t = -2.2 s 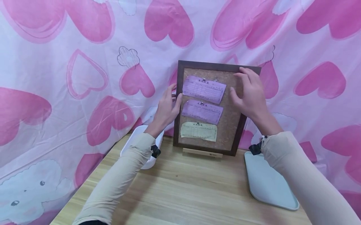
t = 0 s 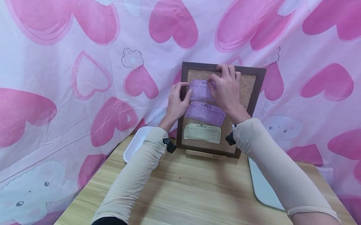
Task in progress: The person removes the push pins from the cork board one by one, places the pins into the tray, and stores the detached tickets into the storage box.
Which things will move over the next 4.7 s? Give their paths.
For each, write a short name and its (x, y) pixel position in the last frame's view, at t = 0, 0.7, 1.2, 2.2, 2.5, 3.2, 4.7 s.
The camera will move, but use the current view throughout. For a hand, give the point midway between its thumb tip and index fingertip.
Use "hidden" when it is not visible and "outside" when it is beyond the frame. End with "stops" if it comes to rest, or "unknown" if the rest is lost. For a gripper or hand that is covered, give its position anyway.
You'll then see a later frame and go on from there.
purple paper ticket: (204, 91) (204, 91) (205, 91) (198, 78) (194, 79) (182, 95) (164, 119)
small push pin: (208, 81) (208, 82) (209, 83) (245, 89) (253, 95) (266, 116) (267, 155)
left hand: (191, 87) (192, 89) (191, 88) (177, 81) (173, 82) (161, 98) (147, 123)
right hand: (209, 80) (210, 80) (212, 83) (248, 88) (256, 95) (269, 117) (270, 156)

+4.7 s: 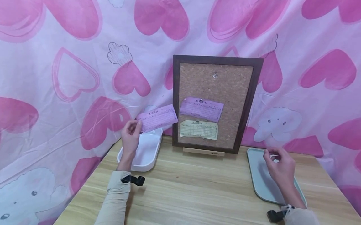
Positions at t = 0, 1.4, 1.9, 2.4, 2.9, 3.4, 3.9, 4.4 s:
purple paper ticket: (157, 118) (147, 138) (146, 142) (147, 145) (151, 147) (148, 153) stops
small push pin: (266, 150) (264, 162) (264, 166) stops
left hand: (139, 122) (130, 125) (130, 126) (139, 129) (142, 129) (143, 126) (148, 125) (155, 124)
right hand: (270, 151) (268, 164) (268, 168) (269, 168) (269, 168) (268, 169) (270, 166) (268, 160)

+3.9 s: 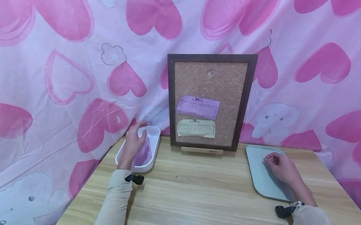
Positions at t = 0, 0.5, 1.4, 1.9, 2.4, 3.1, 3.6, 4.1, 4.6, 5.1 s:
left hand: (145, 126) (152, 125) (163, 124) (171, 113) (175, 108) (178, 103) stops
right hand: (269, 162) (267, 157) (249, 142) (232, 129) (222, 118) (211, 112) (203, 104) (199, 100) stops

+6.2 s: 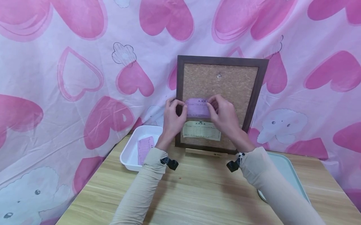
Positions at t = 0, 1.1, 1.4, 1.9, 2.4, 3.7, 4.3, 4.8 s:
purple paper ticket: (201, 108) (191, 109) (184, 112) (174, 117) (166, 124) (152, 141) (142, 145) (147, 148)
small push pin: (208, 103) (236, 113) (246, 120) (261, 134) (272, 152) (275, 169) (272, 169) (271, 170)
left hand: (186, 106) (170, 112) (164, 114) (153, 118) (145, 120) (136, 123) (130, 127) (136, 131)
right hand: (208, 103) (239, 114) (249, 121) (265, 137) (276, 155) (278, 172) stops

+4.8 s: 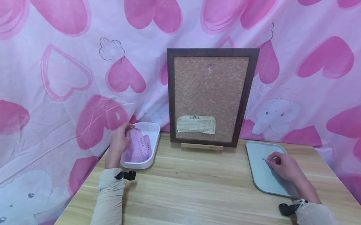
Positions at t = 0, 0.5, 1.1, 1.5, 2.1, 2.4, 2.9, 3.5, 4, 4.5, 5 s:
left hand: (130, 129) (134, 126) (148, 124) (157, 122) (170, 115) (177, 118) stops
right hand: (271, 163) (272, 164) (262, 159) (247, 152) (221, 140) (211, 131) (201, 121) (196, 118) stops

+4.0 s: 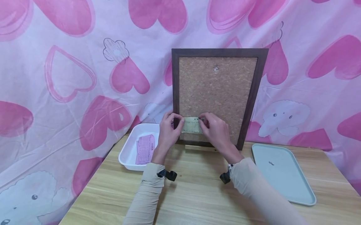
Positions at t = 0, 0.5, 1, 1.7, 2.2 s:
small push pin: (199, 118) (199, 118) (199, 119) (199, 120) (204, 128)
right hand: (200, 119) (201, 120) (200, 120) (200, 122) (205, 129)

